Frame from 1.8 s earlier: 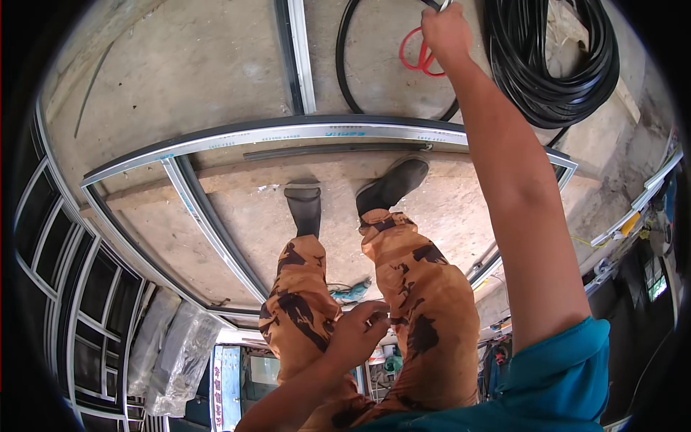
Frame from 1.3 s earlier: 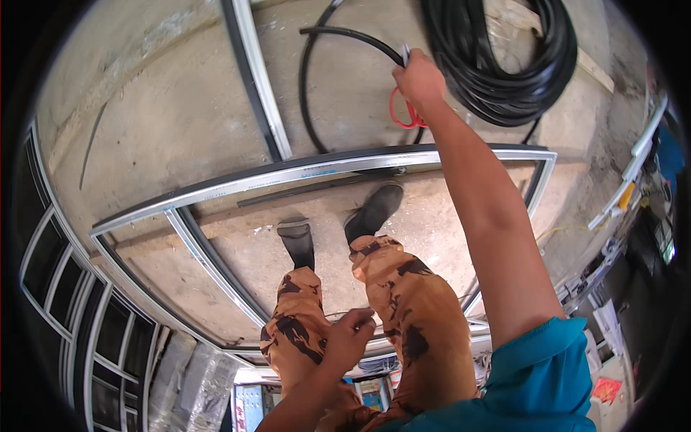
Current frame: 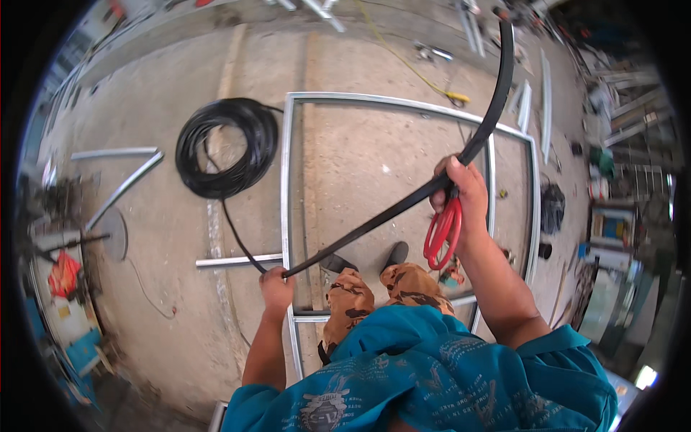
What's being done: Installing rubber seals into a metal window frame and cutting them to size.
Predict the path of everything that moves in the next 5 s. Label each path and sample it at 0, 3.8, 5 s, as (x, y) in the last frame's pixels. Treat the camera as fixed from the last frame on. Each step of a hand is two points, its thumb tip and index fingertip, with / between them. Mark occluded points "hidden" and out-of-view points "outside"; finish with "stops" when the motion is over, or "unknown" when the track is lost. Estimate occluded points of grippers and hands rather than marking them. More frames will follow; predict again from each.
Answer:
red-handled scissors: (446, 225) (574, 241) (520, 249)
long black rubber seal strip: (383, 218) (604, 169) (528, 215)
left hand: (290, 277)/(285, 273) (625, 83)/(626, 83) (524, 183)/(525, 187)
right hand: (454, 155)/(443, 171) (580, 245)/(578, 244) (527, 256)/(524, 256)

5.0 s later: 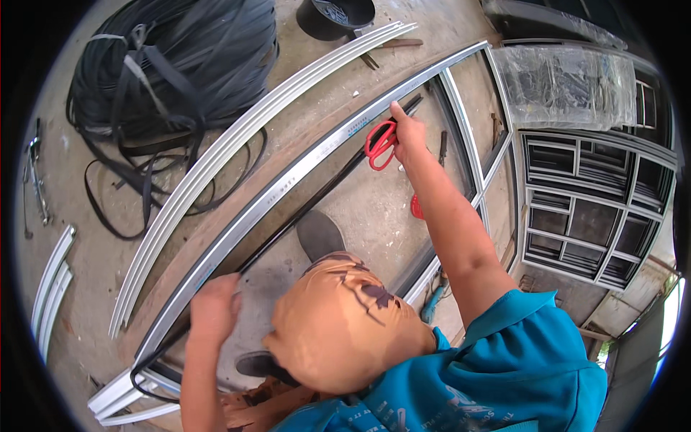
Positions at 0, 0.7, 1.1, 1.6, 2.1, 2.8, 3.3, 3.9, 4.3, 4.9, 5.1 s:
red-handled scissors: (384, 140) (362, 153) (389, 137) (386, 123) (359, 137) (404, 125) (410, 113) (425, 106) (432, 104) (446, 90) (445, 91)
long black rubber seal strip: (308, 205) (333, 165) (350, 160) (336, 141) (307, 180) (347, 154) (353, 154) (344, 153) (314, 194) (252, 260) (160, 185)
left hand: (239, 299)/(234, 277) (315, 225)/(306, 216) (314, 218)/(305, 210) (295, 237)/(291, 239) (276, 257)/(274, 245) (264, 268)/(255, 255) (278, 258)/(271, 245) (271, 241)/(262, 233) (239, 293)/(231, 278) (156, 379)/(148, 381) (95, 362)/(97, 371)
right hand: (394, 103)/(393, 112) (371, 91)/(360, 99) (403, 96)/(395, 98) (378, 88)/(379, 74) (330, 127)/(348, 107) (421, 88)/(417, 87) (426, 79)/(425, 81) (431, 76)/(430, 79) (432, 96)/(428, 105) (444, 67)/(444, 71) (443, 67)/(443, 71)

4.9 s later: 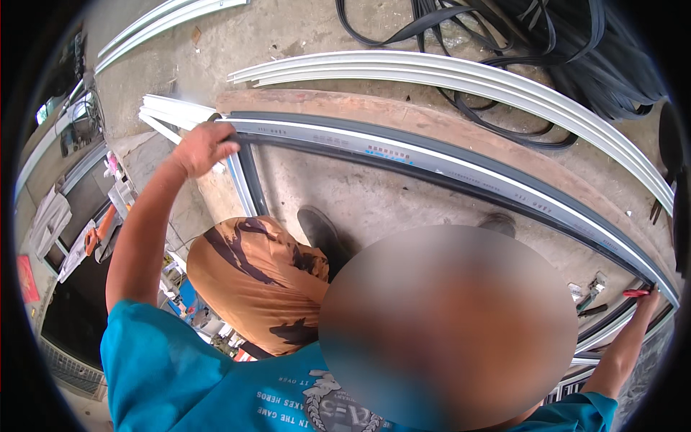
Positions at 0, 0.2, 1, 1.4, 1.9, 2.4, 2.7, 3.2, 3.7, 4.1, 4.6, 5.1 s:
red-handled scissors: (638, 293) (637, 292) (639, 290) (637, 287) (640, 291) (639, 291) (637, 289) (638, 290) (634, 303) (528, 278) hidden hidden
long black rubber seal strip: (432, 178) (422, 29) (463, 50) (435, 187) (438, 169) (436, 170) (435, 170) (438, 171) (240, 130) (385, 149) (339, 121) (355, 104)
left hand: (237, 146)/(228, 137) (198, 76)/(192, 82) (243, 69)/(242, 61) (213, 168)/(211, 165) (218, 137)/(217, 139) (219, 135)/(215, 132) (218, 134)/(214, 131) (216, 135)/(216, 133) (216, 135)/(216, 135) (206, 162)/(211, 164) (219, 102)/(236, 96) (256, 96)/(265, 93)
right hand: (656, 282)/(653, 284) (656, 281)/(653, 283) (659, 281)/(657, 280) (656, 278)/(654, 276) (658, 282)/(656, 278) (656, 280)/(653, 277) (657, 280)/(654, 277) (656, 282)/(653, 280) (659, 288)/(653, 295) (565, 237)/(542, 226) (480, 325)/(492, 294) (423, 414)/(469, 329)

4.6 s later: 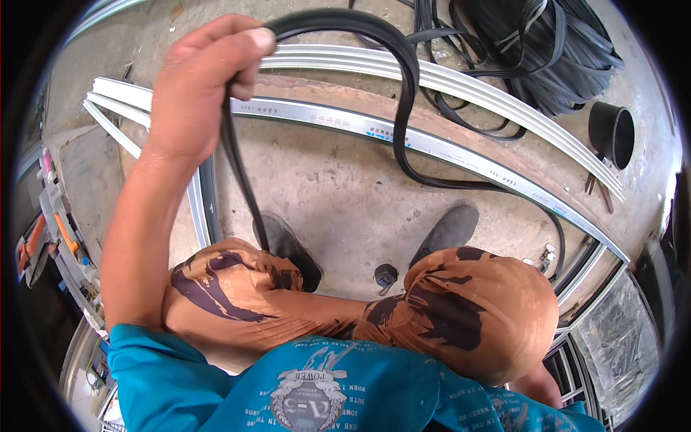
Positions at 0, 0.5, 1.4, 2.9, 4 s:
red-handled scissors: hidden hidden (390, 170) (333, 145) (321, 11)
long black rubber seal strip: (408, 92) (411, 83) (379, 38) (260, 199) (270, 140)
left hand: (263, 38)/(271, 44) (286, 54)/(290, 57) (280, 46)/(284, 58) (290, 96)/(293, 97) (304, 98)/(282, 65)
right hand: (495, 289)/(485, 267) (515, 361)/(493, 291) (381, 207)/(367, 149) (324, 160)/(331, 130) (275, 13)/outside

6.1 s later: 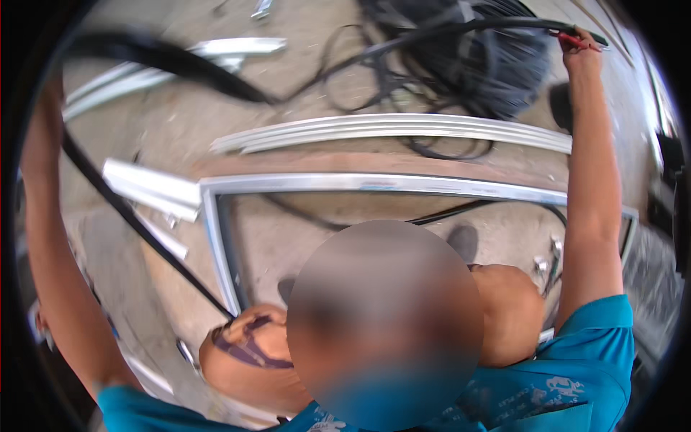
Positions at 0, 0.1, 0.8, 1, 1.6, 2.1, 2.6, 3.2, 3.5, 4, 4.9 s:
red-handled scissors: (574, 41) (603, 81) (598, 224) (597, 232) (596, 234) (595, 233) (601, 236) (590, 240) (600, 235) (607, 234) (606, 234)
long black rubber seal strip: (297, 92) (382, 130) (502, 183) (515, 185) (510, 221) (514, 211) (522, 213) (469, 214) (407, 215) (400, 210) (403, 211)
right hand: (571, 30)/(570, 29) (608, 74)/(607, 73) (603, 214)/(602, 215) (601, 219)/(601, 221) (597, 222)/(599, 224) (598, 221)/(600, 226) (604, 223)/(604, 226) (599, 236)/(599, 232) (588, 219)/(588, 208) (593, 222)/(592, 213) (603, 229)/(599, 225)

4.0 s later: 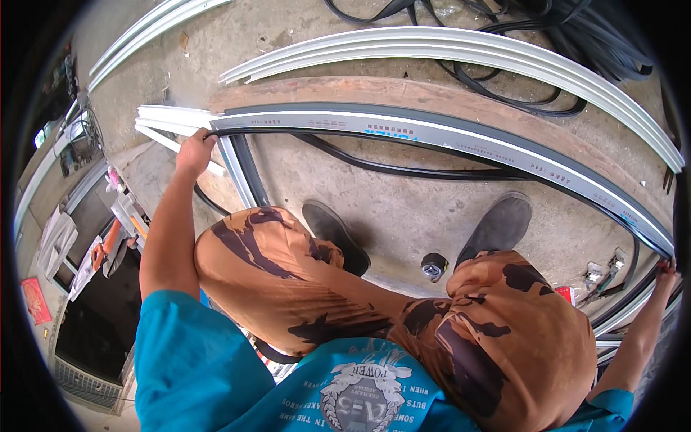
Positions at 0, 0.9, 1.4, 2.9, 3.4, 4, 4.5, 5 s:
red-handled scissors: (665, 266) (665, 264) (655, 261) (281, 203) (292, 198) (321, 194) (271, 172) (245, 131)
long black rubber seal strip: (432, 148) (436, 150) (440, 150) (254, 165) (255, 178) (292, 260) (261, 171) (275, 192)
left hand: (214, 139)/(210, 136) (213, 138)/(210, 134) (209, 137)/(206, 134) (251, 195)/(259, 194) (259, 199)/(269, 198) (282, 196)/(290, 199) (260, 192)/(270, 177) (317, 224)/(318, 211)
right hand: (659, 241)/(662, 229) (664, 256)/(663, 247) (667, 258)/(664, 251) (270, 229)/(284, 185) (292, 217)/(296, 194) (320, 204)/(316, 192) (262, 185)/(263, 167) (231, 137)/(237, 132)

